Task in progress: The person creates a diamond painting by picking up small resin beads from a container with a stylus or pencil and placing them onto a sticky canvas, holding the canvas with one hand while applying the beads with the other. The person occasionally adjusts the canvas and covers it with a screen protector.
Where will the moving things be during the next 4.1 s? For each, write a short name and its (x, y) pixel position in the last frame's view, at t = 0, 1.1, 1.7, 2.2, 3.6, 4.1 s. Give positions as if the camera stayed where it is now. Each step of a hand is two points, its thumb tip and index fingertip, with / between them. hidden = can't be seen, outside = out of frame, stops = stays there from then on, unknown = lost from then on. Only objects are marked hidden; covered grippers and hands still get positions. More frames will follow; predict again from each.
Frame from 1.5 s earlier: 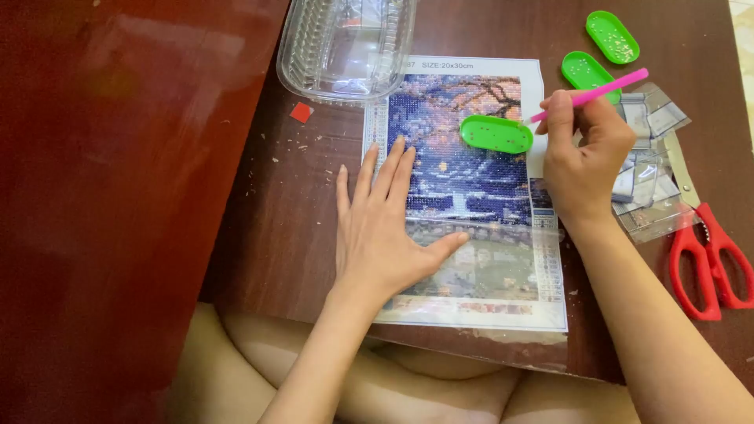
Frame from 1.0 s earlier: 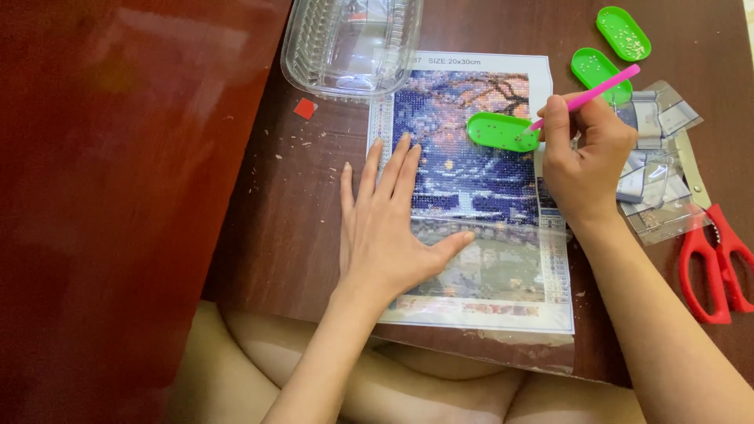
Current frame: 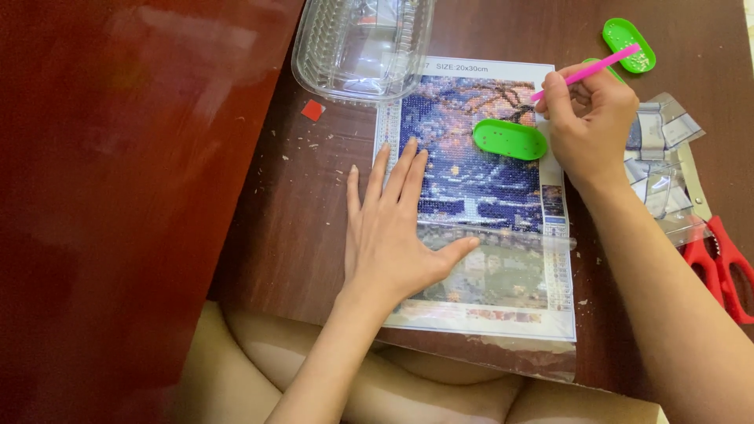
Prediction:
pink stylus pen: (581, 75) (606, 116) (616, 106) (579, 71) (598, 119) (610, 91)
right hand: (551, 79)/(549, 82) (577, 115)/(572, 123) (589, 105)/(581, 110) (549, 75)/(547, 80) (571, 117)/(566, 125) (581, 90)/(577, 96)

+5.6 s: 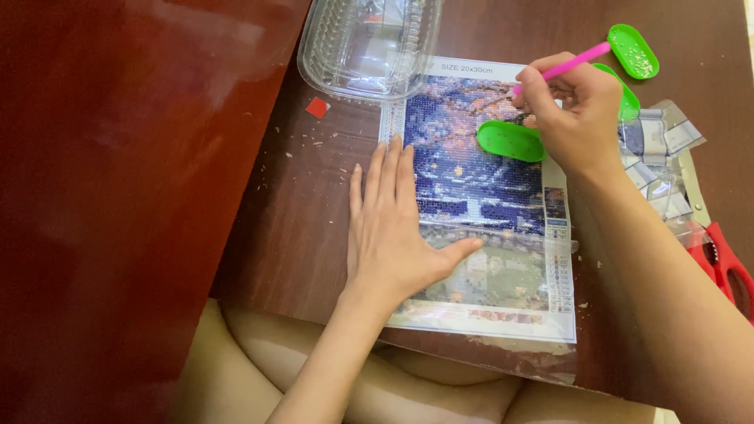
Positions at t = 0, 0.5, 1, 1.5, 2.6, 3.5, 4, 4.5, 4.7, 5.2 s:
pink stylus pen: (558, 69) (612, 135) (591, 139) (597, 149) (529, 155) (504, 154) (511, 153) (467, 162) (463, 163) (496, 137)
green oval bead tray: (512, 141) (512, 141) (521, 141) (523, 145) (453, 165) (453, 165) (450, 159) stops
left hand: (476, 243)/(403, 147) (479, 247)/(395, 142) (482, 250)/(387, 145) (481, 250)/(388, 145) (479, 251)/(384, 148) (470, 245)/(422, 200) (468, 244)/(425, 166) (450, 224)/(398, 177) (448, 225)/(397, 177) (461, 234)/(399, 176)
right hand: (527, 77)/(523, 78) (580, 128)/(572, 119) (529, 171)/(555, 130) (534, 174)/(559, 135) (498, 169)/(492, 135) (477, 147)/(471, 163) (477, 143)/(472, 147) (437, 153)/(432, 166) (432, 153)/(426, 168) (465, 121)/(453, 142)

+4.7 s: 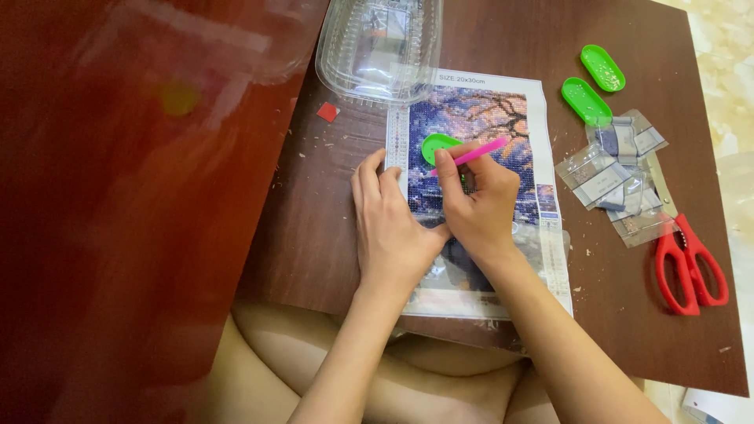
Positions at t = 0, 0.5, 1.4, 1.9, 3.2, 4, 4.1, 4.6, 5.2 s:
pink stylus pen: (467, 158) (496, 134) (488, 142) (466, 159) (497, 132) (470, 161) (470, 161) (461, 163) (528, 154)
left hand: (448, 219)/(403, 174) (460, 226)/(404, 173) (463, 230)/(403, 174) (447, 219)/(403, 174) (464, 231)/(403, 173) (454, 225)/(402, 176) (453, 224)/(402, 175) (451, 222)/(402, 174) (463, 230)/(410, 174)
right hand: (439, 149)/(432, 163) (469, 120)/(457, 139) (461, 127)/(452, 147) (436, 152)/(431, 165) (473, 119)/(464, 135) (443, 152)/(436, 165) (441, 152)/(436, 165) (435, 156)/(432, 168) (500, 139)/(488, 155)

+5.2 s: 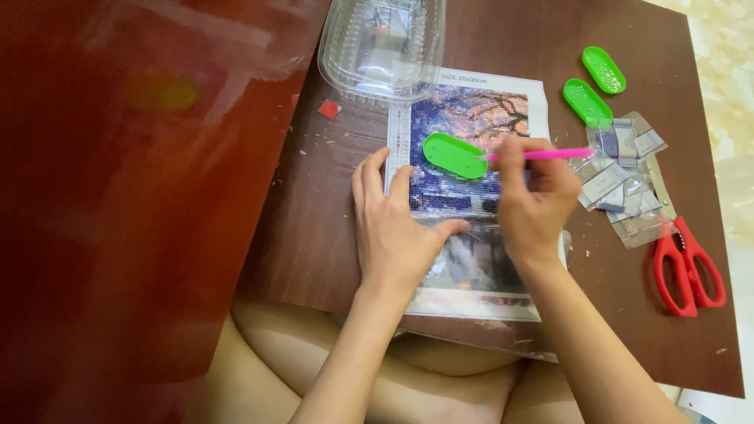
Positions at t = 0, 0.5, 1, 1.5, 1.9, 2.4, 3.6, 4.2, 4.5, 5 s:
pink stylus pen: (534, 154) (526, 150) (519, 150) (514, 150) (513, 151) (473, 159) (476, 134) (472, 135) stops
left hand: (466, 229)/(415, 172) (468, 226)/(431, 184) (471, 228)/(421, 173) (468, 227)/(419, 172) (469, 228)/(411, 173) (458, 222)/(407, 172) (454, 222)/(428, 179) stops
right hand: (506, 139)/(493, 154) (501, 136)/(490, 155) (495, 137)/(484, 153) (488, 137)/(479, 151) (487, 139)/(478, 152) (441, 151)/(437, 170) (452, 122)/(444, 136) (445, 125)/(438, 136) stops

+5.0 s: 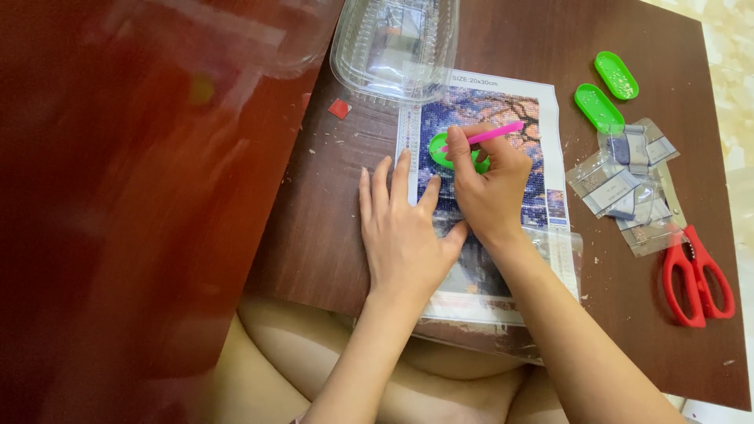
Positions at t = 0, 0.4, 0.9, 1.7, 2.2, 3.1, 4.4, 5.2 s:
pink stylus pen: (481, 138) (482, 137) (482, 138) (479, 167) (491, 165) (583, 192) (625, 198) (629, 198)
left hand: (463, 227)/(437, 182) (463, 226)/(437, 183) (462, 228)/(436, 181) (455, 226)/(401, 171) (460, 227)/(401, 170) (480, 245)/(410, 170) (484, 246)/(419, 164) (480, 263)/(409, 171)
right hand: (452, 127)/(445, 137) (453, 128)/(447, 136) (454, 128)/(447, 138) (448, 156)/(441, 177) (462, 152)/(453, 169) (564, 168)/(540, 183) (622, 178)/(595, 189) (628, 177)/(604, 191)

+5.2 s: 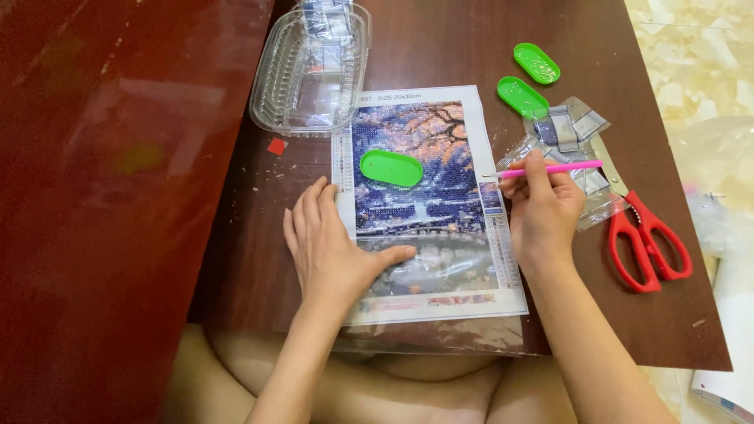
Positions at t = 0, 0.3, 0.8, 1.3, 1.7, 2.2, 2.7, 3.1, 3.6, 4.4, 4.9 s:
pink stylus pen: (543, 170) (537, 175) (530, 176) (500, 183) (513, 217) (494, 242) (476, 250) (464, 244) (462, 241) (469, 230) (437, 148)
left hand: (416, 256)/(337, 185) (415, 257)/(338, 192) (414, 255)/(336, 191) (414, 255)/(335, 191) (414, 255)/(335, 192) (414, 269)/(350, 204) (408, 268)/(360, 215) (406, 273)/(370, 221) (405, 274)/(374, 220) (409, 273)/(387, 221) (371, 192)/(382, 155)
right hand: (537, 150)/(519, 168) (516, 161)/(504, 184) (506, 164)/(493, 187) (478, 171)/(478, 189) (491, 197)/(480, 195) (474, 221)/(473, 223) (450, 246)/(455, 218) (436, 247)/(444, 219) (429, 252)/(437, 209) (441, 236)/(441, 205) (412, 161)/(423, 125)

